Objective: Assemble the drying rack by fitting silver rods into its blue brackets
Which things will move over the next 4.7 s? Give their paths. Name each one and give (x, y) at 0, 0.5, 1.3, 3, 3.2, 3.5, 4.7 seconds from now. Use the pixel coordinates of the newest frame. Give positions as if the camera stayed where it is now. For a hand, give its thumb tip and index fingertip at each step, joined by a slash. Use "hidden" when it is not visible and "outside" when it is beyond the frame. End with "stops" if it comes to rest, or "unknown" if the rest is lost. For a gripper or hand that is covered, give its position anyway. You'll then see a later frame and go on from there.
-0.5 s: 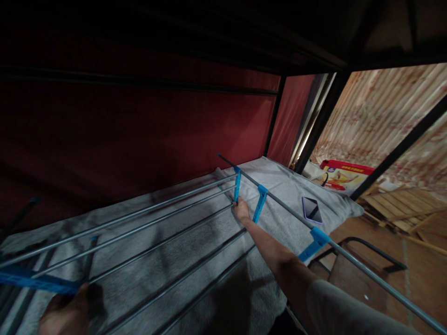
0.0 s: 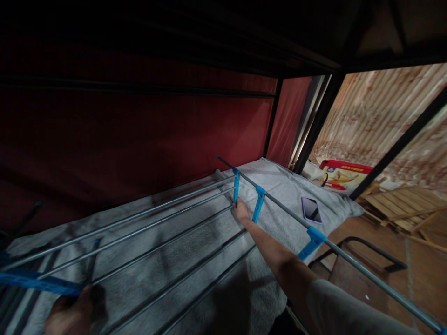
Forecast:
drying rack frame with blue brackets: (196, 259) (193, 265) stops
silver rod: (213, 283) (213, 283) (211, 287) (185, 272) (186, 267) (186, 265) (167, 248)
right hand: (235, 206)/(235, 202) (234, 211)/(236, 202) (221, 290)/(212, 287) (208, 246)/(202, 248) (208, 241)/(203, 242) (208, 238)/(203, 238) (207, 228)/(196, 225)

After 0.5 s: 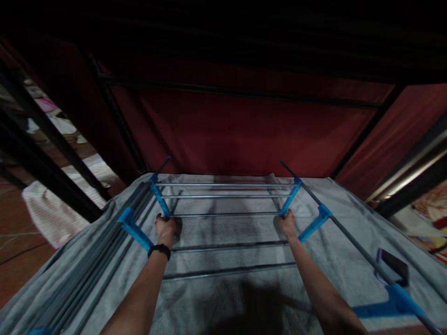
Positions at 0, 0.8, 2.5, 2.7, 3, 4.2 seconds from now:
silver rod: (230, 272) (233, 271) (217, 244) (219, 242) (220, 240) (212, 219)
left hand: (174, 217)/(166, 214) (189, 281)/(194, 262) (190, 270)/(193, 261) (193, 264)/(195, 257) (196, 260)/(198, 253) (192, 227)/(195, 221)
right hand: (280, 216)/(284, 209) (249, 276)/(241, 268) (248, 233)/(243, 232) (250, 230)/(245, 228) (250, 227)/(246, 225) (253, 218)/(245, 211)

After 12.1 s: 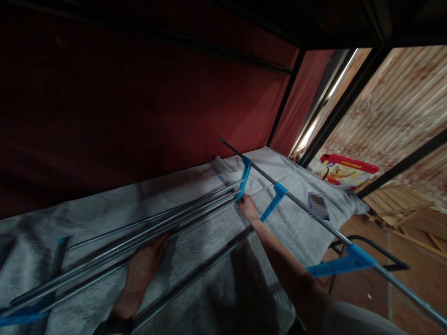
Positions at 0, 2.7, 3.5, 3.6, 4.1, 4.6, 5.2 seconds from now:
drying rack frame with blue brackets: hidden (203, 262) (191, 271) stops
left hand: (162, 243)/(167, 235) (162, 243)/(167, 236) (163, 242)/(169, 234) (163, 242)/(169, 234) (163, 243)/(169, 235) (164, 256)/(167, 240) (165, 329)/(169, 303)

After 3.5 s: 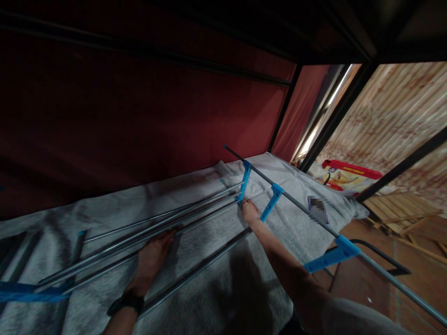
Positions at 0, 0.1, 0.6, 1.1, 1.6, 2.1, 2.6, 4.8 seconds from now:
silver rod: (175, 211) (175, 211) (175, 211) (175, 211) (175, 211) (172, 213) (147, 181) hidden
left hand: (170, 238)/(175, 231) (170, 238)/(175, 231) (170, 239)/(175, 232) (170, 250)/(173, 236) (171, 315)/(175, 291) unknown
right hand: (246, 209)/(242, 206) (246, 209)/(242, 206) (247, 207)/(243, 205) (234, 219)/(230, 213) unknown

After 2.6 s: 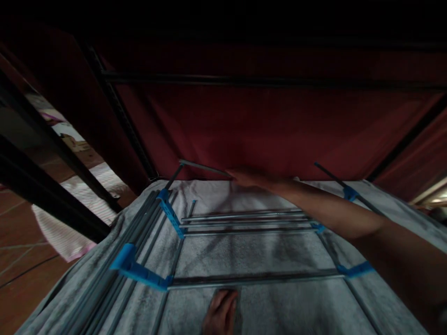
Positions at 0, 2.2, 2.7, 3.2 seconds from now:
silver rod: (248, 178) hidden (270, 241) (268, 228)
right hand: (235, 180)/(223, 176) (336, 220)/(345, 200) (335, 196)/(338, 201) (330, 195)/(334, 198)

